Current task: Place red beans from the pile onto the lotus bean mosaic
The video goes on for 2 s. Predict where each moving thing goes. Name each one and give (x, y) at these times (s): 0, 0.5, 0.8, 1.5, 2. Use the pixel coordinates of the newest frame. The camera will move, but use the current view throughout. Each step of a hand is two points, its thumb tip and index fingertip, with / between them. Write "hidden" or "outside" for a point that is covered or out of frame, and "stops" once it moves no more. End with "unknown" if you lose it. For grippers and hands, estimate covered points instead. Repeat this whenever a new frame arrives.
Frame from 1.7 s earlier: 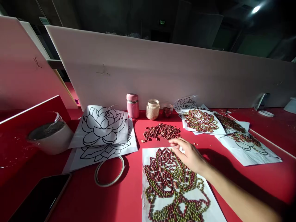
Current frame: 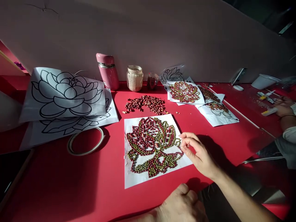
red bean: (181, 146) (177, 155) (178, 153) (176, 153) hidden
left hand: (202, 208)/(196, 210) (200, 209)/(195, 210) (200, 207)/(197, 209) (200, 205)/(196, 209) (124, 193)/(125, 177)
right hand: (184, 145)/(183, 149) (180, 155)/(179, 158) (182, 153)/(179, 155) (179, 153)/(176, 149) (189, 150)/(188, 143)

